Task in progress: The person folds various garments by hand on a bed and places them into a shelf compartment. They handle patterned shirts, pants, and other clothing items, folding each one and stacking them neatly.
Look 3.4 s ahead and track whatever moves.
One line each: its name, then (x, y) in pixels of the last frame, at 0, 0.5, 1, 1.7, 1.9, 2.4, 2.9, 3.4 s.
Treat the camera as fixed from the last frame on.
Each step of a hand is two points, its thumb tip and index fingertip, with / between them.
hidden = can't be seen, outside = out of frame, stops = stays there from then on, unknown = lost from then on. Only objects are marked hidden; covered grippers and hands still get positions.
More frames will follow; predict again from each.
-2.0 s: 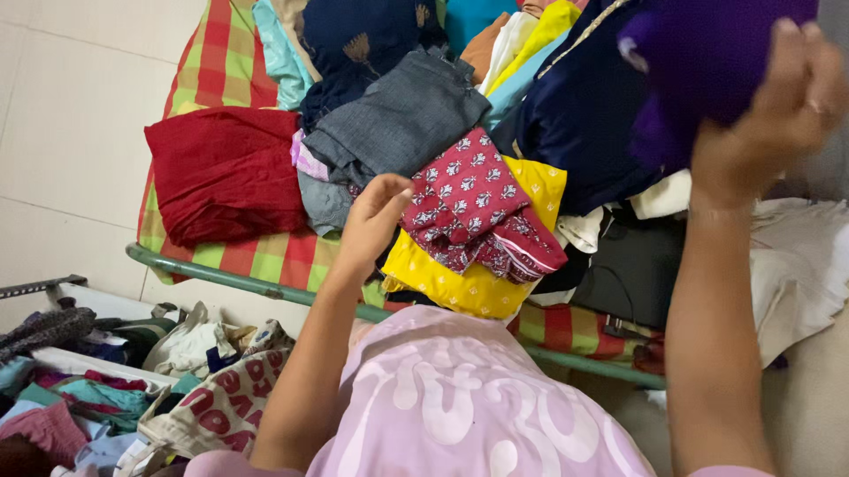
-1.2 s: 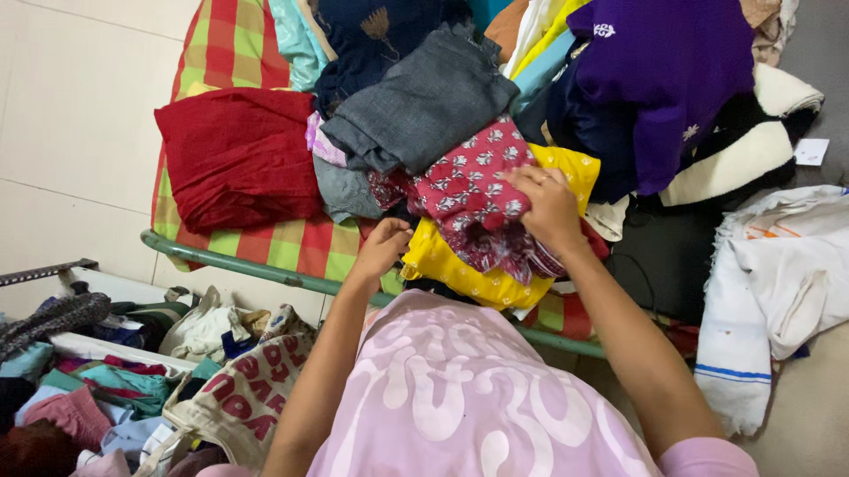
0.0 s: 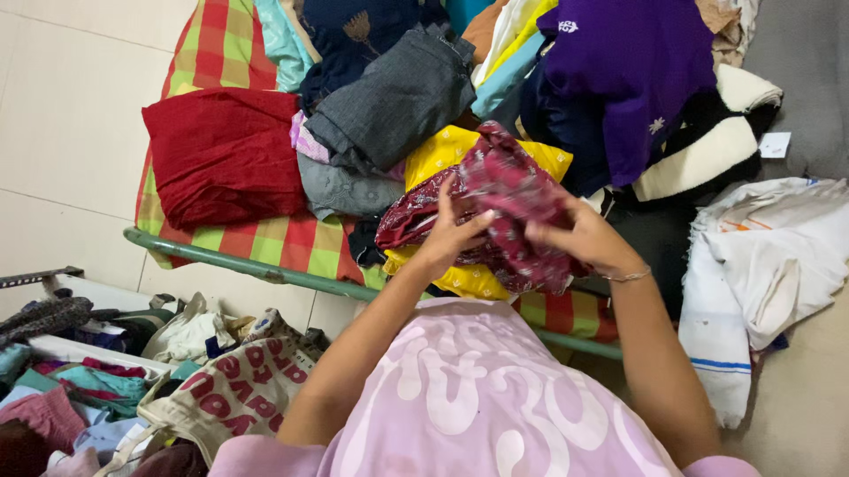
red garment with white motifs: (511, 192) (522, 198) (514, 157) (418, 131) (414, 126) (418, 127) (359, 65) (387, 59)
maroon floral scarf with striped border: (418, 219) (417, 216) (509, 256) (509, 256) (509, 256) (509, 256) (491, 237) (506, 240)
left hand: (485, 213)/(452, 176) (475, 213)/(476, 200) (351, 167)/(340, 124) (337, 157)/(331, 144) (334, 148)/(334, 144) (360, 150)/(352, 134) (325, 58)/(321, 43) (381, 189)/(362, 148)
right hand: (534, 230)/(526, 197) (507, 232)/(516, 190) (640, 162)/(637, 143) (494, 170)/(529, 154) (504, 159)/(519, 152) (517, 160)/(525, 137) (498, 229)/(524, 189) (548, 261)/(583, 257)

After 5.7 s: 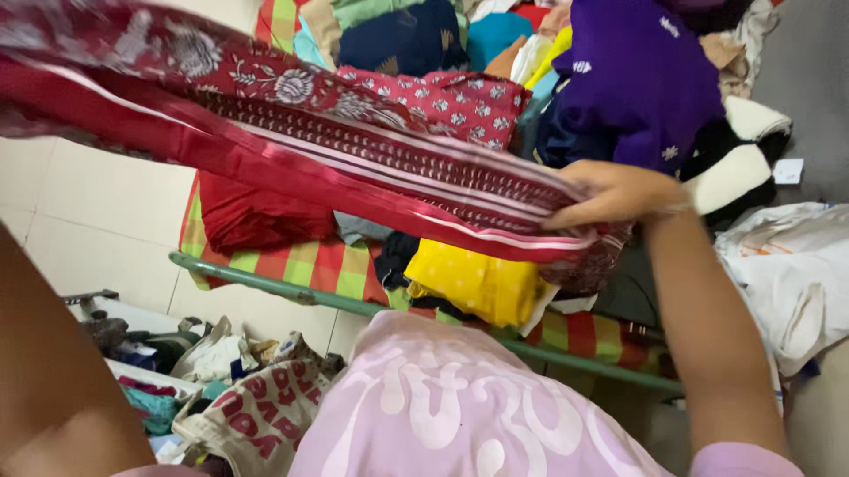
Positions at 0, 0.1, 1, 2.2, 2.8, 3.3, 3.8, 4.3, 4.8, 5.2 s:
maroon floral scarf with striped border: (312, 139) (328, 139) (417, 62) (462, 309) (429, 259) (436, 193) (419, 167) (412, 151) (413, 159) (464, 127)
right hand: (554, 229)/(541, 226) (597, 214)/(569, 201) outside (485, 228)/(481, 176) (460, 255)/(435, 197) (443, 225)/(447, 191) (448, 258)/(482, 179) (459, 197)/(462, 182) (477, 198)/(463, 177) (483, 180)/(529, 154)

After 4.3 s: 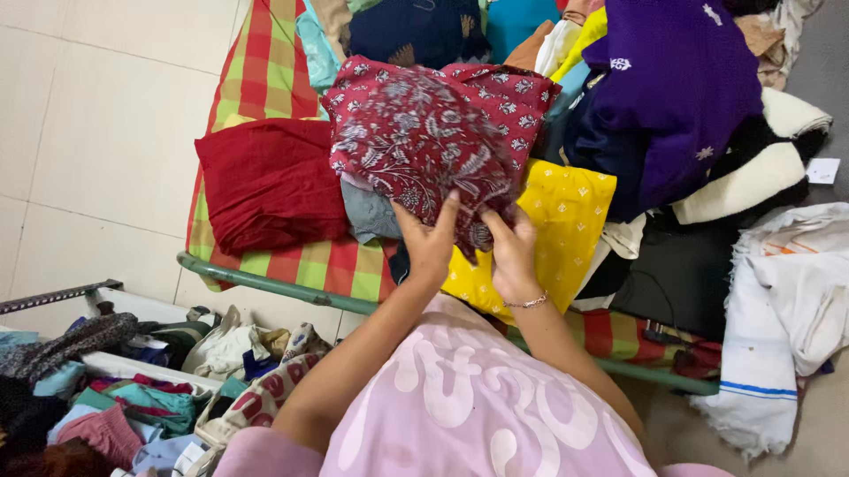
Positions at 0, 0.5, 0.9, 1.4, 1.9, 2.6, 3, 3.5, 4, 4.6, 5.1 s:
red garment with white motifs: (484, 106) (484, 106) (484, 106) (484, 106) (386, 72) (495, 121) (477, 133) stops
maroon floral scarf with striped border: (431, 156) (434, 167) (484, 123) (489, 118) (491, 118) hidden hidden hidden hidden hidden hidden
yellow garment with white print: (550, 236) (550, 236) (550, 236) (550, 236) (550, 236) (550, 236) (550, 236) (550, 236) (522, 233) (514, 251) (524, 255)
left hand: (453, 196)/(410, 173) (445, 207)/(425, 173) (474, 152)/(462, 112) (363, 123)/(329, 110) (366, 129)/(341, 116) (507, 181)/(510, 149) (498, 188)/(497, 131) (496, 190)/(487, 145) (457, 196)/(432, 166) (457, 257)/(456, 245) (473, 277)/(471, 243)
right hand: (484, 209)/(486, 191) (504, 211)/(488, 186) (506, 185)/(556, 158) (448, 175)/(467, 119) (448, 174)/(467, 119) (524, 203)/(530, 186) (485, 133)/(497, 100) (484, 139)/(494, 109) (547, 239)/(604, 221) (546, 258)/(554, 244) (561, 250)/(609, 229)

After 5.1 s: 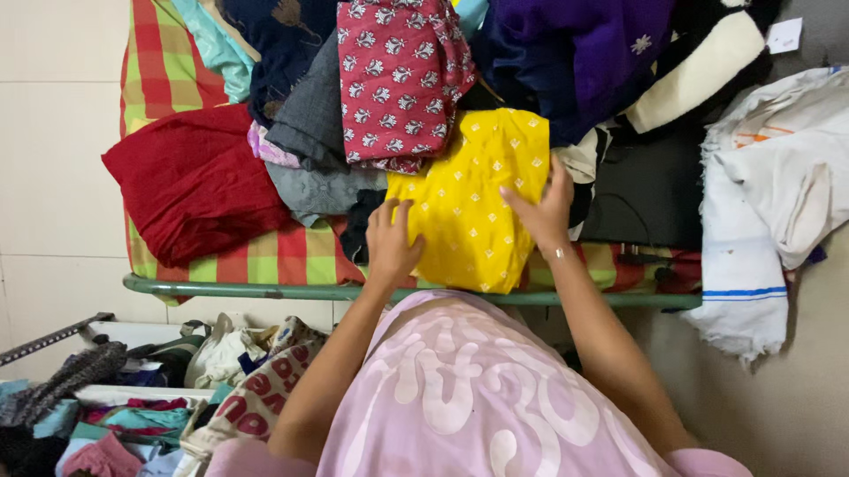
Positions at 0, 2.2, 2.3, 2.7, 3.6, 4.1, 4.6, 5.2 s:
yellow garment with white print: (467, 201) hidden outside (460, 175) (476, 170) (462, 181) (472, 185) (467, 144)
right hand: (506, 188)/(553, 154) outside outside (511, 250)/(502, 236) (621, 55)/(631, 21) (501, 217)/(485, 209) (514, 291)/(489, 252) (530, 107)/(540, 86)

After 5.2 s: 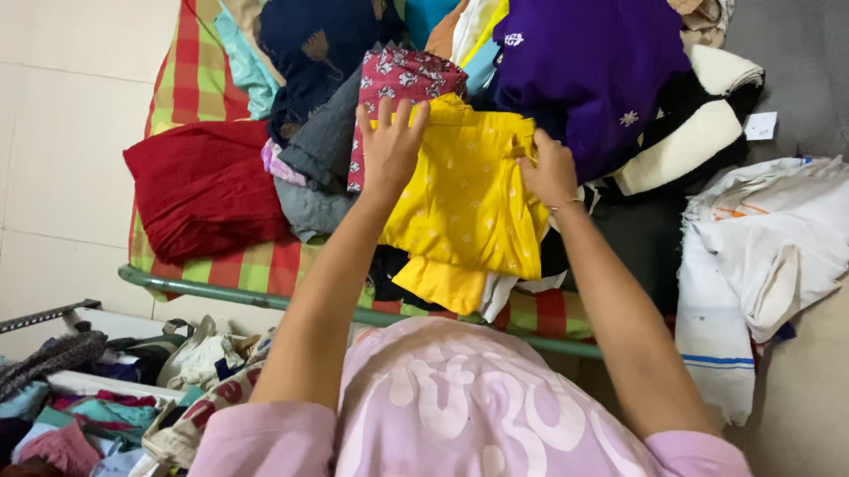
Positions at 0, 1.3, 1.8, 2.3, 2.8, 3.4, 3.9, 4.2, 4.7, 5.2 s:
purple embroidered garment: (597, 66) (597, 66) (597, 66) (597, 66) (597, 66) (597, 66) (597, 66) (597, 66) (597, 66) (596, 12)
yellow garment with white print: (458, 186) (499, 302) (418, 258) (388, 254) (306, 248) (228, 197) (213, 196) stops
left hand: (414, 135)/(423, 110) (437, 302)/(477, 238) (392, 261)/(402, 241) (375, 273)/(383, 251) (268, 267)/(292, 246) (220, 248)/(209, 258) (268, 221)/(249, 196) (345, 229)/(346, 209) (426, 249)/(426, 230) (435, 241)/(431, 228)
right hand: (520, 160)/(531, 142) (556, 329)/(518, 299) (504, 252)/(520, 221) (472, 268)/(443, 265) (346, 267)/(343, 245) (280, 225)/(283, 219) (311, 250)/(323, 232) (377, 253)/(386, 238) (555, 164)/(603, 134) (623, 47)/(625, 1)

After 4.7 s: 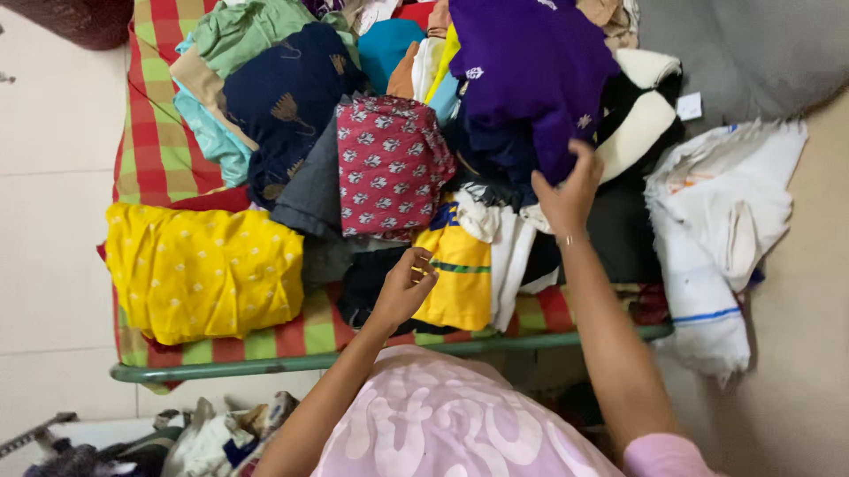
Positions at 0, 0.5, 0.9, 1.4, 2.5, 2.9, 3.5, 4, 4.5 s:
purple embroidered garment: (537, 66) (542, 33) (744, 90) (618, 228) stops
navy satin garment with gold trim: (497, 152) (497, 152) (497, 152) (497, 152) (521, 109) (541, 96) (569, 123) (422, 231) (187, 282)
left hand: (434, 275)/(429, 258) (439, 266)/(432, 255) (483, 201)/(475, 186) (512, 156)/(498, 118) (503, 150)/(496, 115) (536, 112)/(516, 50) (556, 190)/(538, 105) (382, 269)/(337, 235) (134, 330)/(177, 301)
right hand: (533, 173)/(571, 140) (566, 63)/(560, 26) (767, 181)/(781, 116) (593, 142)/(589, 130) (537, 77)/(562, 27) (573, 88)/(544, 61) (611, 162)/(605, 115) (543, 246)/(572, 193) (303, 284)/(294, 269)

